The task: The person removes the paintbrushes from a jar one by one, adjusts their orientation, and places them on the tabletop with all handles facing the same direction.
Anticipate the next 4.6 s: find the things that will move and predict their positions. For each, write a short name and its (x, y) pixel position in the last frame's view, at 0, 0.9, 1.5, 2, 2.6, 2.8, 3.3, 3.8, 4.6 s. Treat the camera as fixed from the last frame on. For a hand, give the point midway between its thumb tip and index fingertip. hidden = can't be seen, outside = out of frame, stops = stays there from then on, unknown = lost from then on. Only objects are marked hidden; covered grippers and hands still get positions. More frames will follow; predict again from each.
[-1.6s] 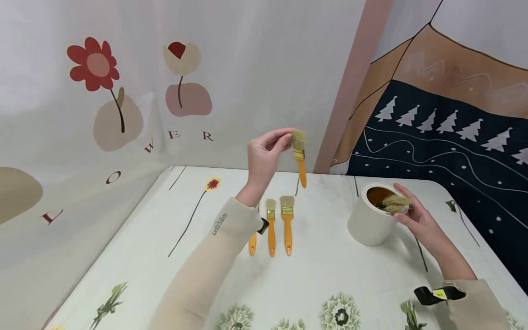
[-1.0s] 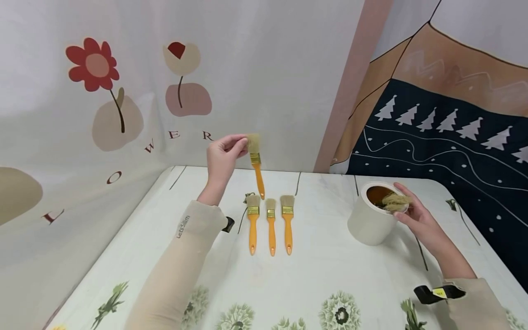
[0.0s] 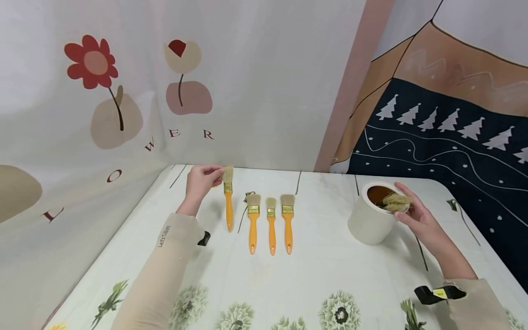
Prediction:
narrow paintbrush with orange handle: (229, 197) (235, 215) (236, 220) stops
left hand: (215, 169) (224, 188) (224, 196) (226, 196) (233, 179) (248, 175) (296, 176) (348, 188) (386, 208)

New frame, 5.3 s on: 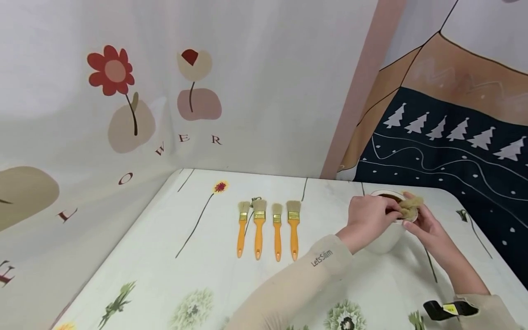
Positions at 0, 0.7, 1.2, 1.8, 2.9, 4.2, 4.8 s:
slim paintbrush with orange handle: (404, 211) (388, 205) (367, 172) (294, 178) (227, 214) (224, 229) (223, 235)
left hand: (397, 215) (389, 190) (361, 151) (287, 150) (217, 187) (215, 204) (215, 197)

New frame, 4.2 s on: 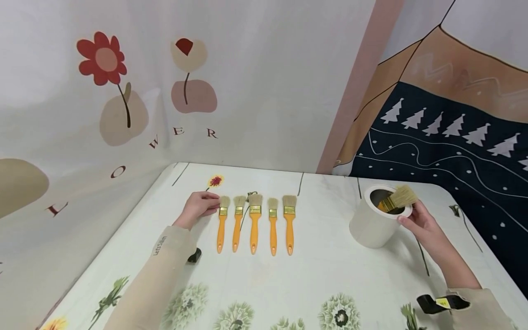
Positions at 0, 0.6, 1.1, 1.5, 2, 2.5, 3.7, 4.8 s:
left hand: (211, 200) (211, 192) (216, 183) (228, 176) (251, 170) (280, 169) (349, 178) (388, 199)

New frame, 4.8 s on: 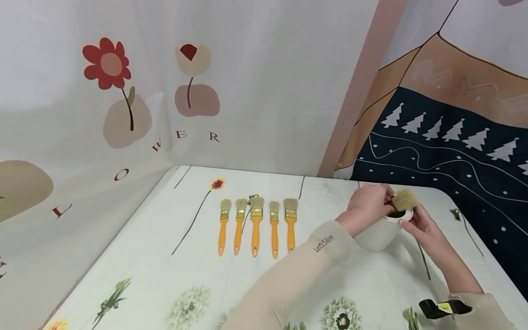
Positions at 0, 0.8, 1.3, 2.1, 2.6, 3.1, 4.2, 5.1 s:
wide paintbrush with orange handle: (400, 203) (402, 204) (402, 201) (396, 184) (364, 169) (309, 158) (218, 165) (204, 199)
left hand: (388, 202) (393, 207) (395, 202) (386, 177) (350, 158) (292, 142) (200, 148) (190, 175)

